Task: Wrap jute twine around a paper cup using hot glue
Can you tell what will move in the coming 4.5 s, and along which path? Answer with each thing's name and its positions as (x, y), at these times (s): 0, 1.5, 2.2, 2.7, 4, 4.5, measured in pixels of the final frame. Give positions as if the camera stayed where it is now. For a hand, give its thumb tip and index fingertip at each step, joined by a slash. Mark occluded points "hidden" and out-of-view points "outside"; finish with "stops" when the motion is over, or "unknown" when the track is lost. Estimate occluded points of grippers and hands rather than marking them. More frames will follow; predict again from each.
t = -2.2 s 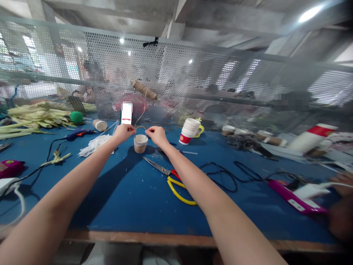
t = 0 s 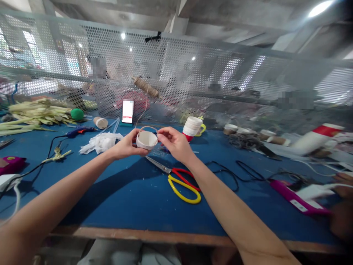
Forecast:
twine-wrapped cup basket with handle: (146, 141) (154, 170) (157, 184) (158, 188) (153, 161) (153, 162)
left hand: (147, 153)/(146, 136) (146, 185)/(160, 155) (148, 190)/(163, 174) (150, 196)/(166, 178) (156, 177)/(152, 147) (155, 176)/(152, 147)
right hand: (158, 136)/(157, 135) (162, 185)/(166, 183) (158, 168)/(157, 164) (160, 170)/(161, 172) (166, 168)/(169, 173) (167, 168)/(171, 174)

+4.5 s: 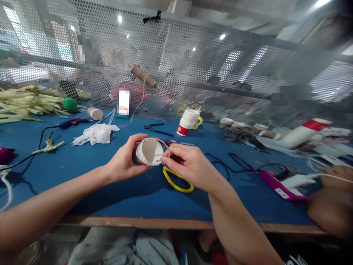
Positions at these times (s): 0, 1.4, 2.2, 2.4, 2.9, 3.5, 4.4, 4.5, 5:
twine-wrapped cup basket with handle: (148, 152) (154, 165) (156, 172) (155, 168) (151, 156) stops
left hand: (150, 167)/(147, 137) (153, 182)/(156, 154) (152, 189)/(159, 165) (153, 185)/(157, 159) (150, 174)/(151, 143) stops
right hand: (163, 158)/(166, 165) (163, 149)/(162, 147) (158, 159)/(160, 159) (158, 157)/(160, 151) (162, 176)/(159, 168) (161, 172)/(161, 169) (162, 172)/(160, 167) (162, 172)/(160, 169) (167, 169)/(165, 163)

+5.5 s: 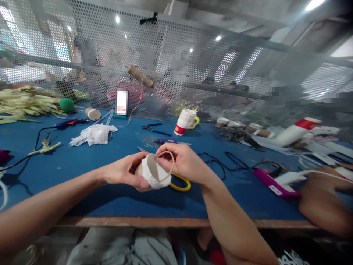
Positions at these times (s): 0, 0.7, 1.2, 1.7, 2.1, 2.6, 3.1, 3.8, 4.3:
twine-wrapped cup basket with handle: (154, 172) (141, 149) (140, 149) (137, 145) (140, 147) (141, 148) (142, 151) stops
left hand: (149, 187)/(158, 164) (148, 163)/(143, 144) (148, 163)/(139, 140) (146, 158)/(137, 138) (146, 161)/(138, 137) (147, 162)/(140, 136) (145, 163)/(140, 135) (144, 163)/(141, 136) (148, 164)/(142, 142)
right hand: (157, 159)/(157, 159) (158, 143)/(160, 143) (146, 161)/(146, 158) (145, 161)/(143, 151) (152, 157)/(148, 146) (163, 138)/(166, 151) (147, 166)/(145, 158) (147, 164)/(150, 163) (155, 145)/(156, 147)

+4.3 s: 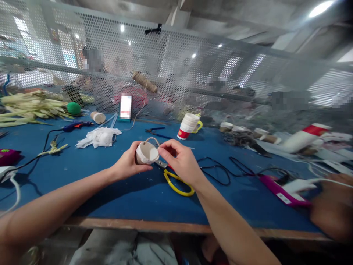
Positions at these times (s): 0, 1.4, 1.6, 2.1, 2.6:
twine-wrapped cup basket with handle: (147, 154) (159, 150) (159, 150) (152, 137) (146, 139)
twine-wrapped cup basket with handle: hidden (104, 115) (111, 114) (133, 135) (130, 137)
left hand: (152, 168)/(146, 146) (111, 109)/(109, 107) (111, 103)/(110, 101) (132, 123)/(137, 120) (131, 125)/(134, 125)
right hand: (159, 149)/(160, 151) (167, 141)/(167, 145) (167, 139)/(168, 143) (158, 127)/(159, 130) (152, 130)/(151, 132)

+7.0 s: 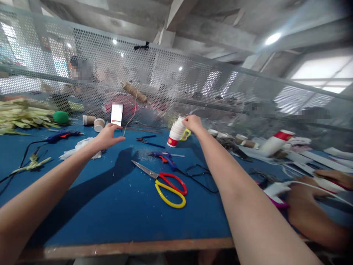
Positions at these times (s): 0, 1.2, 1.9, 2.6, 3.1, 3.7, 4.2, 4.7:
white paper cup: (181, 122) (126, 169) (126, 154) stops
left hand: (124, 138)/(122, 129) (127, 168)/(124, 171) (124, 151)/(122, 152) (124, 151)/(122, 152) (124, 151)/(122, 153) (124, 150)/(123, 150) (123, 149)/(121, 150) (123, 151)/(121, 152)
right hand: (184, 122)/(183, 122) (166, 162)/(166, 163) (157, 168)/(159, 173) (157, 171)/(167, 180) (158, 169)/(168, 179) (158, 168)/(164, 177) (157, 170)/(161, 176) (159, 166)/(162, 172)

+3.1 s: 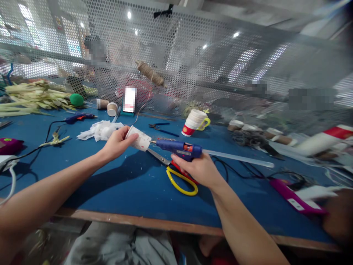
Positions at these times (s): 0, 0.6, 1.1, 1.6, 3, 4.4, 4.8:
blue hot glue gun: (180, 148) (184, 146) (183, 148) (186, 145) (189, 145) (193, 143) (193, 143)
right hand: (173, 156)/(183, 167) (173, 154)/(178, 164) (172, 156)/(176, 163) (174, 153)/(177, 159) (176, 152)/(180, 160) (179, 150)/(183, 161) (179, 150)/(181, 159)

